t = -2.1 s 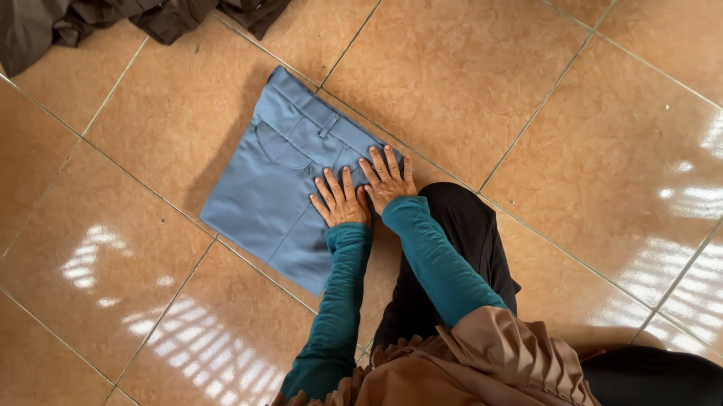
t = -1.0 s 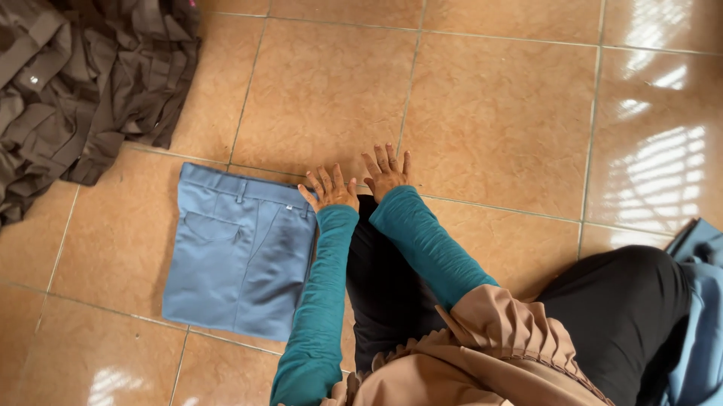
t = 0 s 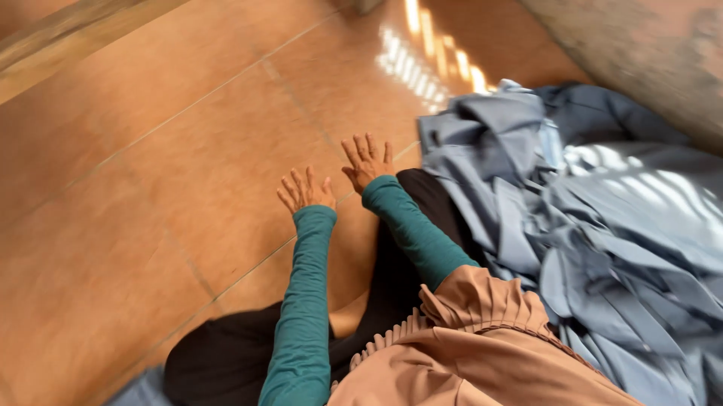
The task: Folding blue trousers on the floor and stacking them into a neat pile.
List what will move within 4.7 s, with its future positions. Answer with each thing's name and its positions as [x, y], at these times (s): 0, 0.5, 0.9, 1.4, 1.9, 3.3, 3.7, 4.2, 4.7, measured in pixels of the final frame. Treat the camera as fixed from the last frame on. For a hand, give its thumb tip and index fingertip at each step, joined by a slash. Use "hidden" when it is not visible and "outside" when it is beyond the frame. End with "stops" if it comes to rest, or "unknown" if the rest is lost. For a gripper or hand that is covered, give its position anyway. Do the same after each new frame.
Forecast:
blue trousers: [638, 220] [638, 220] [638, 220] [625, 197] [597, 187] [557, 157] [517, 166] [518, 160] [520, 150]
left hand: [327, 177]/[307, 167] [565, 193]/[565, 163] [560, 236]/[595, 212] [546, 140]/[552, 137] [517, 185]/[539, 137] [356, 195]/[354, 188] [348, 222]/[343, 218] [343, 204]/[331, 152] [345, 200]/[342, 139]
right hand: [342, 170]/[345, 141] [593, 182]/[624, 163] [660, 249]/[675, 225] [656, 223]/[672, 194] [602, 221]/[608, 209] [443, 88]/[457, 75] [386, 187]/[379, 190] [442, 155]/[438, 171] [420, 150]/[430, 162]

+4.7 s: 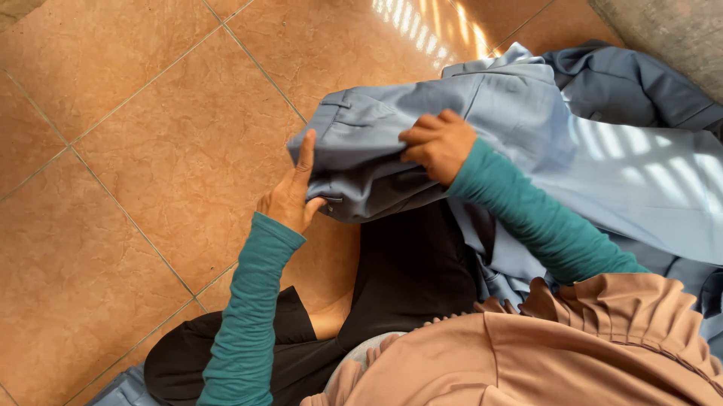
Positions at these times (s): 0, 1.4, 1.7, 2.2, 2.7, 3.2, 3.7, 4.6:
blue trousers: [514, 147] [402, 94] [361, 113] [292, 174] [244, 201] [162, 253] [142, 262] [162, 260]
left hand: [318, 202]/[309, 138] [168, 134]/[152, 123] [148, 210]/[145, 214] [128, 342]/[109, 348] [233, 269]/[225, 240] [154, 325]/[143, 314] [270, 236]/[263, 229] [244, 244]/[242, 240]
right hand: [398, 150]/[410, 161] [457, 52]/[460, 60] [365, 159]/[372, 157] [278, 221]/[282, 221] [237, 255]/[238, 252] [282, 226]/[282, 225] [280, 231]/[288, 221] [301, 128]/[300, 122]

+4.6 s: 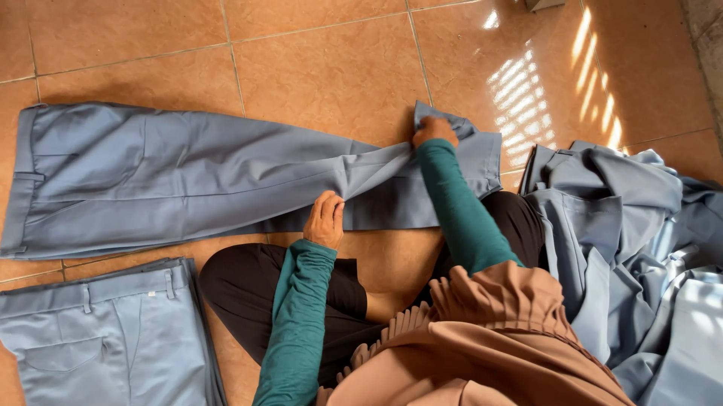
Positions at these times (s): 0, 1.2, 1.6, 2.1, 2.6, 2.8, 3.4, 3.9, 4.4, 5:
blue trousers: [243, 175] [242, 163] [248, 162] [246, 163] [270, 161] [275, 169] [302, 171] [252, 170] [244, 172] [291, 173]
left hand: [342, 204]/[342, 199] [330, 191]/[317, 183] [321, 193]/[325, 187] [327, 203]/[327, 190] [354, 211]/[342, 187] [355, 211]/[345, 193] [401, 213]/[395, 189] [262, 176]/[289, 174] [270, 194]/[254, 181] [320, 199]/[309, 169]
right hand: [422, 128]/[421, 122] [448, 144]/[450, 125] [490, 148]/[488, 149] [450, 158]/[479, 149] [487, 157]/[505, 127] [495, 147]/[514, 127] [551, 142]/[552, 130] [348, 173]/[349, 142] [403, 174]/[408, 164] [442, 172]/[458, 150]

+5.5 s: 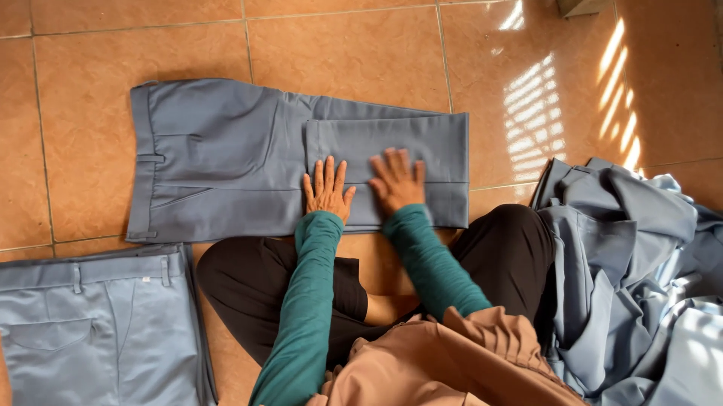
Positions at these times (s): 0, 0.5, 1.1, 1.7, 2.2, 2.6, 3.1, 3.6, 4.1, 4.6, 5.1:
blue trousers: [299, 167] [299, 167] [299, 167] [295, 145] [362, 163] [343, 172] [376, 154] stops
left hand: [353, 187]/[343, 163] [356, 186]/[346, 161] [353, 186]/[344, 161] [366, 225]/[330, 177] [396, 230]/[386, 195] [407, 242]/[401, 248] [347, 214]/[355, 205] [321, 205]/[315, 185] [354, 191]/[343, 167] [349, 184]/[339, 161] [345, 183]/[336, 160]
right hand: [371, 181]/[374, 158] [379, 164]/[385, 139] [417, 166]/[429, 144] [454, 178]/[464, 172] [517, 148]/[520, 134] [358, 181]/[361, 153] [422, 187]/[413, 161] [418, 183]/[425, 154] [352, 189]/[350, 166] [386, 143]/[396, 114] [411, 106]/[421, 86]

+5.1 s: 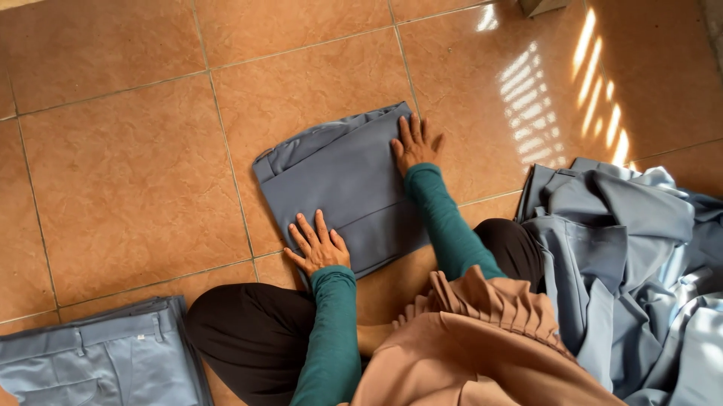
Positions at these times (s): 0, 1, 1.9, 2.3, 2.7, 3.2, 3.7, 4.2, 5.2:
blue trousers: [345, 192] [345, 192] [340, 249] [326, 216] [342, 193] [348, 204] [352, 217] [352, 217] [296, 253]
left hand: [331, 232]/[318, 210] [334, 242]/[283, 234] [308, 292]/[313, 269] [342, 228]/[301, 185] [278, 237]/[250, 233] [278, 244]/[270, 242] [377, 261]/[369, 236] [302, 234]/[283, 216] [235, 246]/[222, 240]
right hand: [391, 141]/[400, 118] [410, 243]/[419, 209] [403, 270]/[382, 238] [384, 255]/[388, 235] [396, 235]/[408, 213] [414, 235]/[424, 219] [383, 247]/[387, 221] [389, 242]/[400, 217] [338, 225]/[351, 206]

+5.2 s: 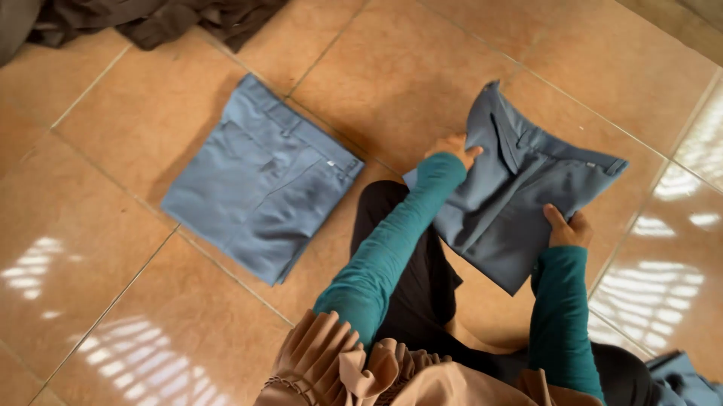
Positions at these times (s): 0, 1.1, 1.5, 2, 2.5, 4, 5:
blue trousers: [514, 192] [268, 179] [266, 181] [266, 181] [266, 181] hidden hidden
left hand: [480, 150]/[464, 141] [216, 169]/[184, 150] [306, 166]/[291, 151] [332, 183]/[318, 165] [355, 165]/[339, 147] [664, 334]/[673, 307] outside
right hand: [545, 207]/[559, 207] [308, 234]/[324, 218] [347, 168]/[357, 138] [339, 187]/[338, 160] [366, 165]/[376, 141] [681, 345]/[718, 352] outside

